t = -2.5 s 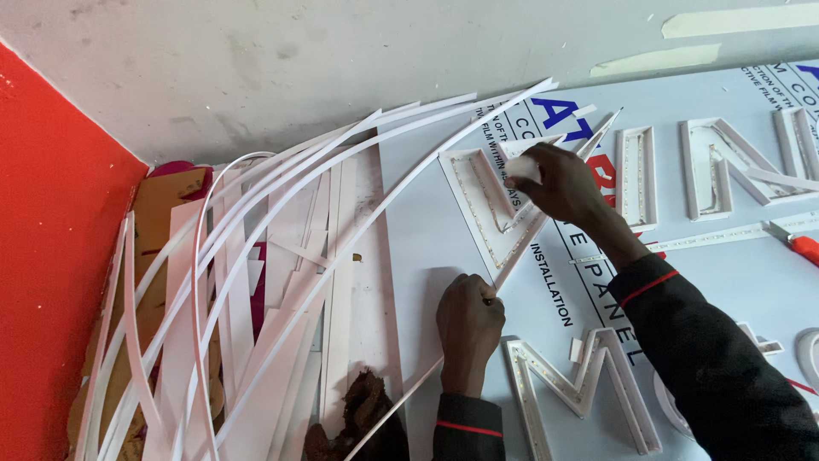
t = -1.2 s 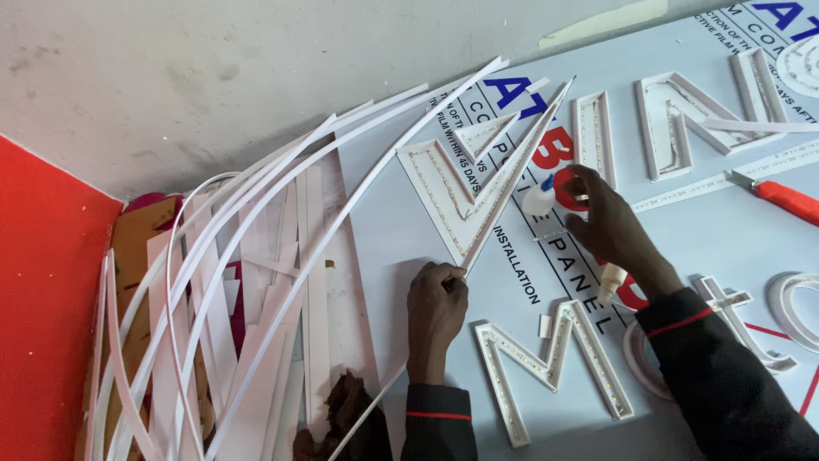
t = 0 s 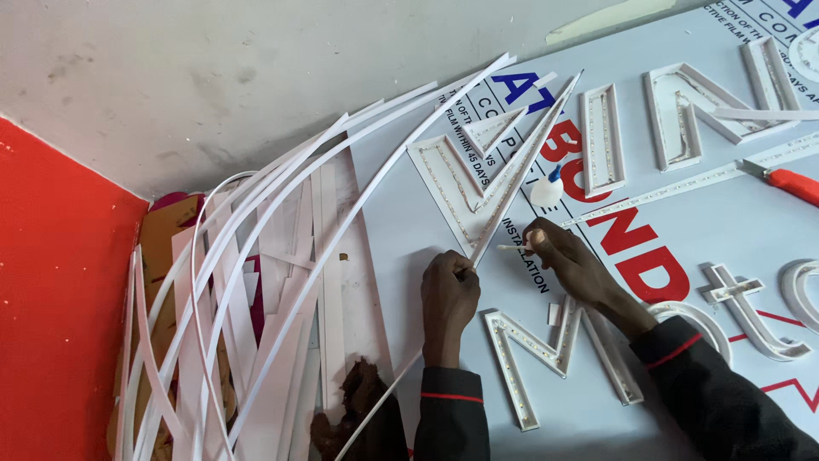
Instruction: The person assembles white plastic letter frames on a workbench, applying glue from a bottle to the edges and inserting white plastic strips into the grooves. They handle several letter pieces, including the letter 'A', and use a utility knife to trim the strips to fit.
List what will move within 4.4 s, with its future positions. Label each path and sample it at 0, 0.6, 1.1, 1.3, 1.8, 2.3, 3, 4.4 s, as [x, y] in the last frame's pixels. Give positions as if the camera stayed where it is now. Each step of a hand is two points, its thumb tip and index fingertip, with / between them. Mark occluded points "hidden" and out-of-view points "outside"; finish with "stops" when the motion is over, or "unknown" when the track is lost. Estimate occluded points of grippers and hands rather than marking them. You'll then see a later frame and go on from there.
small white bottle with thin side nozzle: [537, 239] [525, 209] [536, 193] [533, 197] [556, 302] stops
right hand: [536, 228]/[520, 247] [525, 201]/[523, 223] [536, 184]/[531, 209] [536, 188]/[530, 209] [515, 227]/[495, 221] [507, 225]/[497, 229] [508, 227]/[500, 232] [509, 226]/[502, 234]

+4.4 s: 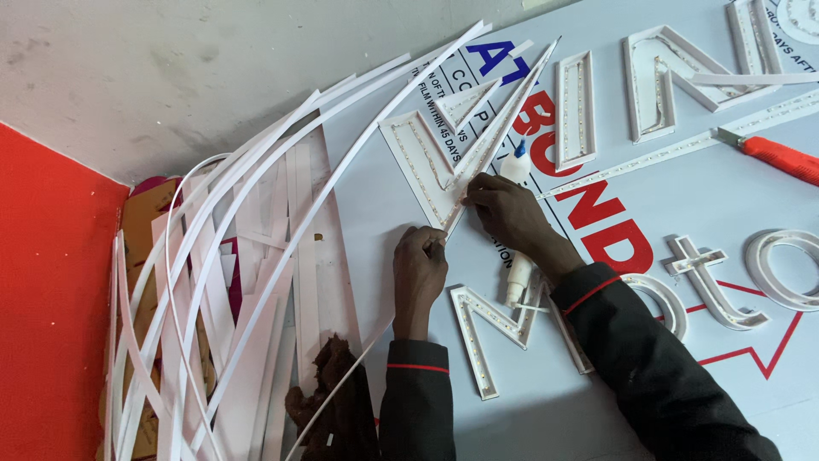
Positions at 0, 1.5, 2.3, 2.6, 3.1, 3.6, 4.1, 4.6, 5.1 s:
orange utility knife: [777, 155] [777, 155] [777, 155] [747, 144] [647, 196] [498, 221] [474, 251] [469, 250] [464, 252]
left hand: [437, 243]/[444, 238] [433, 238]/[446, 227] [441, 240]/[455, 230] [439, 246]/[455, 225] [439, 250]/[451, 234] [435, 249]/[445, 237] [435, 248]/[432, 231] [434, 250]/[434, 237] [436, 249]/[437, 237]
right hand: [476, 202]/[469, 210] [480, 202]/[466, 200] [712, 184]/[711, 164] [814, 187]/[815, 155] [712, 208]/[670, 190] [524, 238]/[511, 235] [497, 262]/[473, 241] [491, 264]/[470, 245] [490, 269]/[467, 249]

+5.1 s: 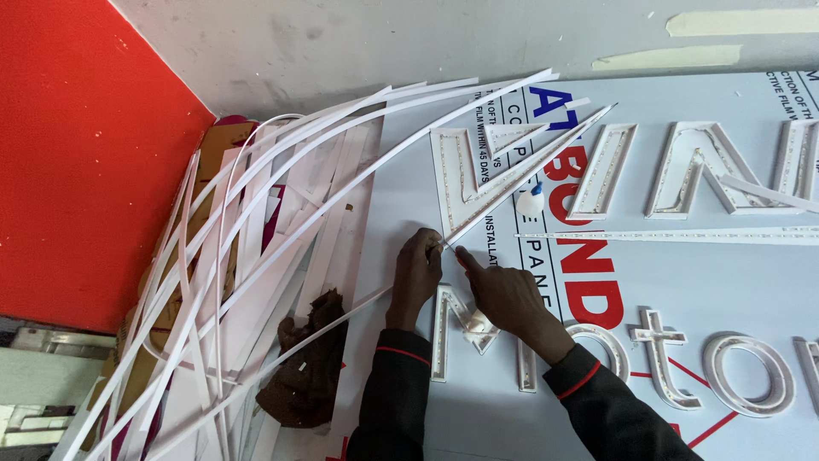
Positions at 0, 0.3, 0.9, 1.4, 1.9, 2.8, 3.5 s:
orange utility knife: [461, 259] [461, 259] [554, 269] [567, 288] stops
long thin white plastic strip: [371, 298] [373, 296] [361, 313] [330, 336] [421, 252] [430, 264] [448, 269]
left hand: [438, 248]/[441, 238] [434, 247]/[440, 241] [415, 252]/[416, 245] [453, 224]/[450, 217] [382, 140]/[373, 129] [441, 154]/[435, 150] [435, 148]/[419, 129]
right hand: [473, 277]/[461, 256] [471, 277]/[461, 257] [543, 284]/[560, 257] [405, 311]/[422, 255] [421, 288]/[419, 270] [427, 194]/[436, 171] [442, 190]/[439, 168]

